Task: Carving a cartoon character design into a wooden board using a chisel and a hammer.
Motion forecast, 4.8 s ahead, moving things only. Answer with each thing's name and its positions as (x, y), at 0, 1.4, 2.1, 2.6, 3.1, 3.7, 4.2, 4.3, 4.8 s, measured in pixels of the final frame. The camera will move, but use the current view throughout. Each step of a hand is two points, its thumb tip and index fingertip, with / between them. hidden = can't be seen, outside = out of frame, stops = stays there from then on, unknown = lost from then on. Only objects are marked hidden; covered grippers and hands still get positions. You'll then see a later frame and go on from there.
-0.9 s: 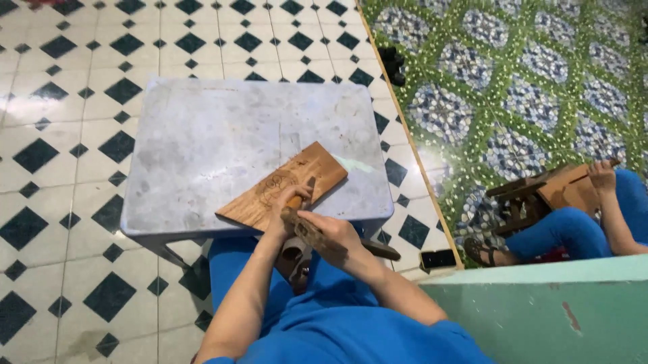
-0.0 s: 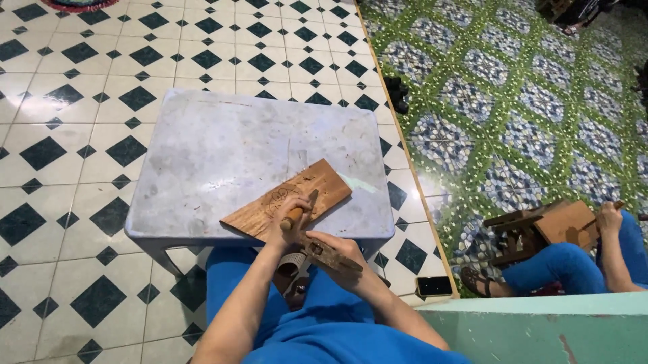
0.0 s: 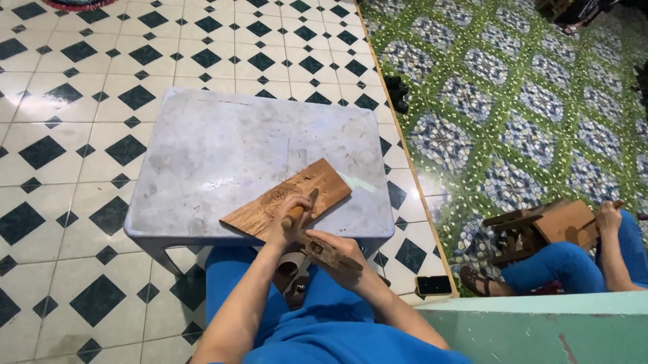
rusty claw hammer with dark handle: (330, 253) (328, 265) (325, 258) (322, 257) (319, 260) (320, 262) (321, 256) (319, 254) (327, 258)
left hand: (310, 209)/(310, 207) (319, 221)/(318, 216) (314, 217)/(315, 214) (313, 215)/(311, 211) (317, 216)/(316, 214) (315, 218)/(317, 213) (316, 215)/(316, 210) stops
right hand: (309, 253)/(307, 227) (309, 255)/(304, 236) (312, 250)/(304, 230) (309, 250)/(301, 230) (297, 252)/(291, 233) (300, 254)/(291, 235) (303, 251)/(294, 231) (301, 251)/(294, 229) (309, 249)/(300, 230)

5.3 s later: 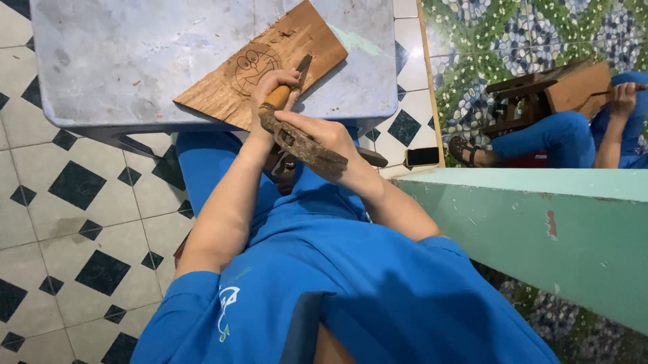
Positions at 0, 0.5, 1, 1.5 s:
chisel with orange wooden handle: (287, 89) (290, 89) (262, 62) (280, 89)
rusty claw hammer with dark handle: (312, 147) (312, 140) (338, 112) (320, 145)
left hand: (300, 86)/(297, 83) (302, 88)/(300, 85) (282, 58)/(276, 52) (296, 83)/(293, 79)
right hand: (292, 135)/(277, 110) (288, 129)/(278, 102) (311, 109)/(313, 80) (292, 137)/(287, 107)

